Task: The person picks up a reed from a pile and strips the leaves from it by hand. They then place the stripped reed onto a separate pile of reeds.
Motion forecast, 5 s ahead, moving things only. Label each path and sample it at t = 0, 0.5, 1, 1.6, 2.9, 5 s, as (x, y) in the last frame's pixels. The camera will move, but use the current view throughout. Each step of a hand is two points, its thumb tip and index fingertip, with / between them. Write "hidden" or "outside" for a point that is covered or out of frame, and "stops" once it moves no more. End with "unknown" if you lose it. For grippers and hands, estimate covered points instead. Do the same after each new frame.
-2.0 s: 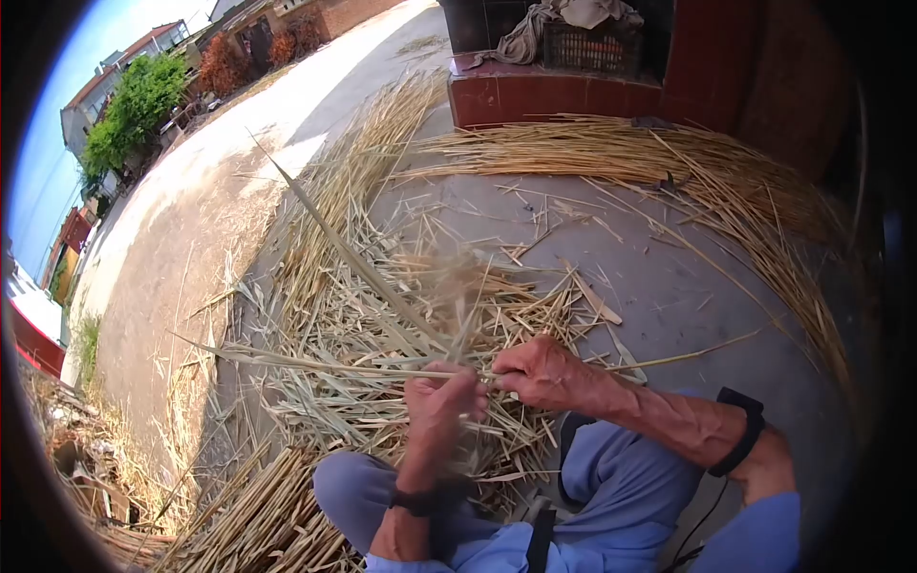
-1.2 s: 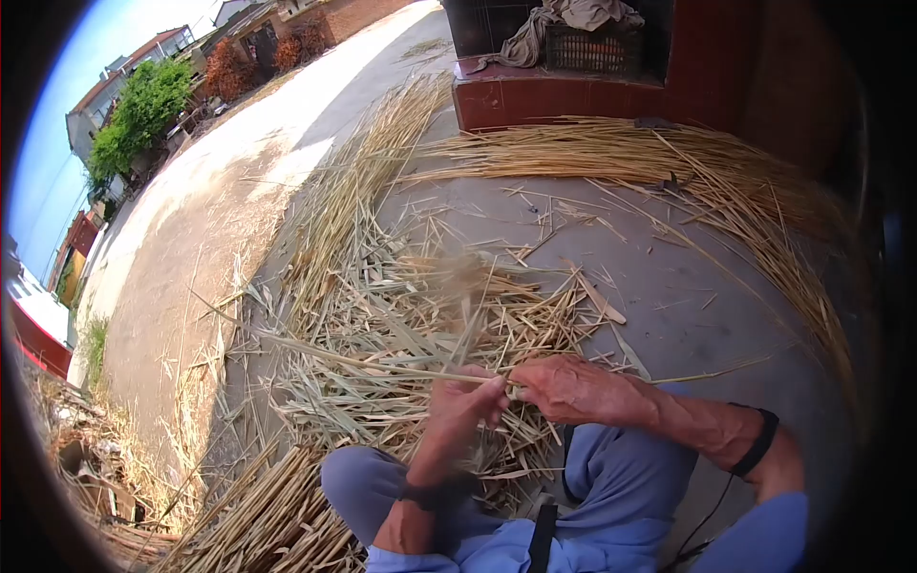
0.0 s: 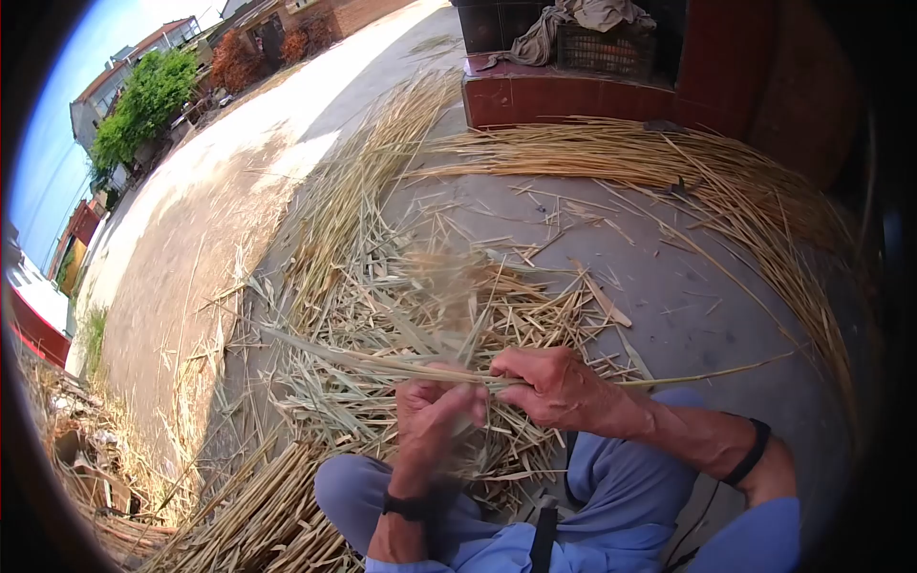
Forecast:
thin green-yellow reed: (502, 381) (494, 387) (523, 391) (521, 389) (686, 371) hidden
left hand: (465, 385)/(470, 371) (463, 382)/(467, 384) (459, 387)/(464, 390) (412, 373)/(421, 375) (393, 377)/(402, 374) unknown
right hand: (508, 388)/(513, 380) (508, 396)/(512, 389) (557, 315)/(559, 315) (523, 397)/(527, 393) (642, 383)/(642, 371) unknown

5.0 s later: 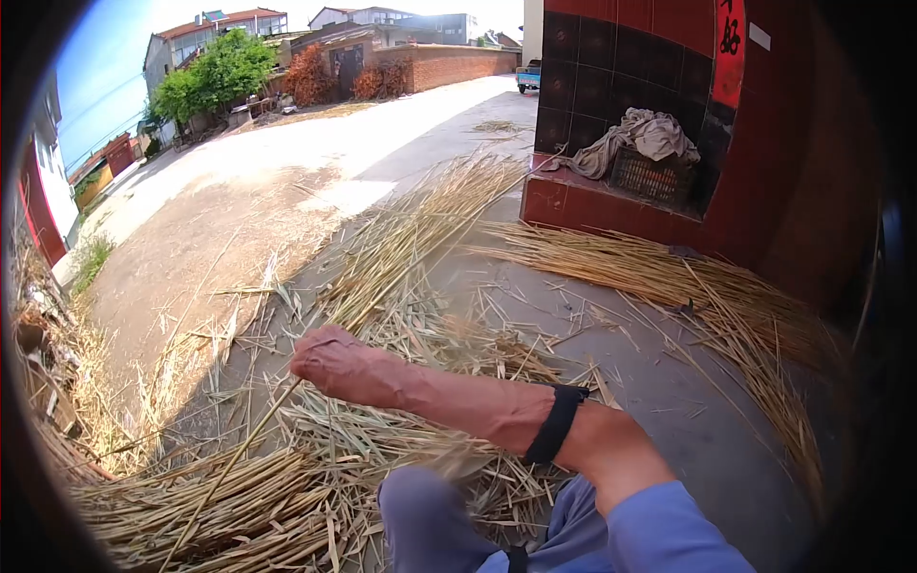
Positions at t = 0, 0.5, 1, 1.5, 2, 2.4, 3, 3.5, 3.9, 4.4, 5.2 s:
thick tan reed: hidden hidden hidden hidden hidden hidden outside outside (166, 565) outside (214, 363)

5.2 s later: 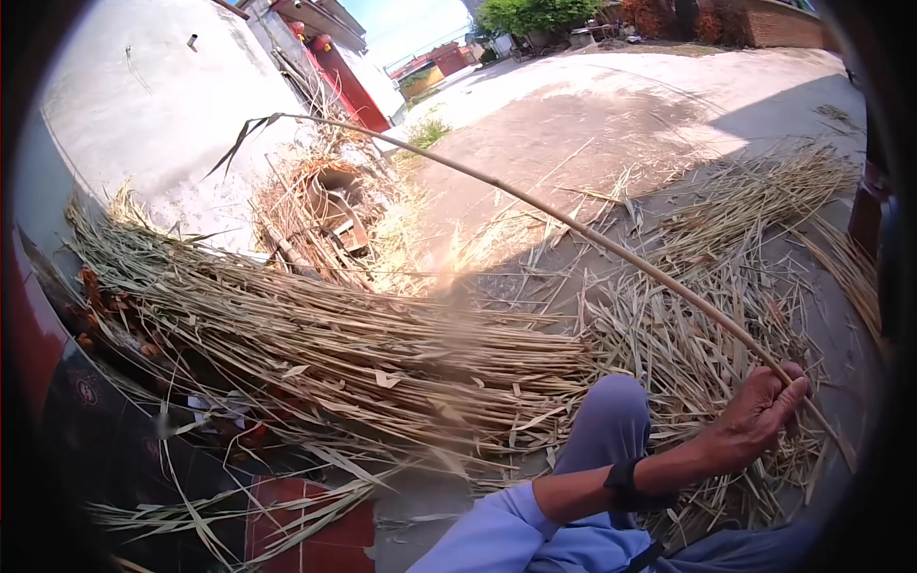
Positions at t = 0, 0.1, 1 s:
thick tan reed: (573, 225) (593, 199) (748, 305)
left hand: (802, 380)/(801, 399) (817, 381)/(814, 397) (779, 331)/(780, 340)

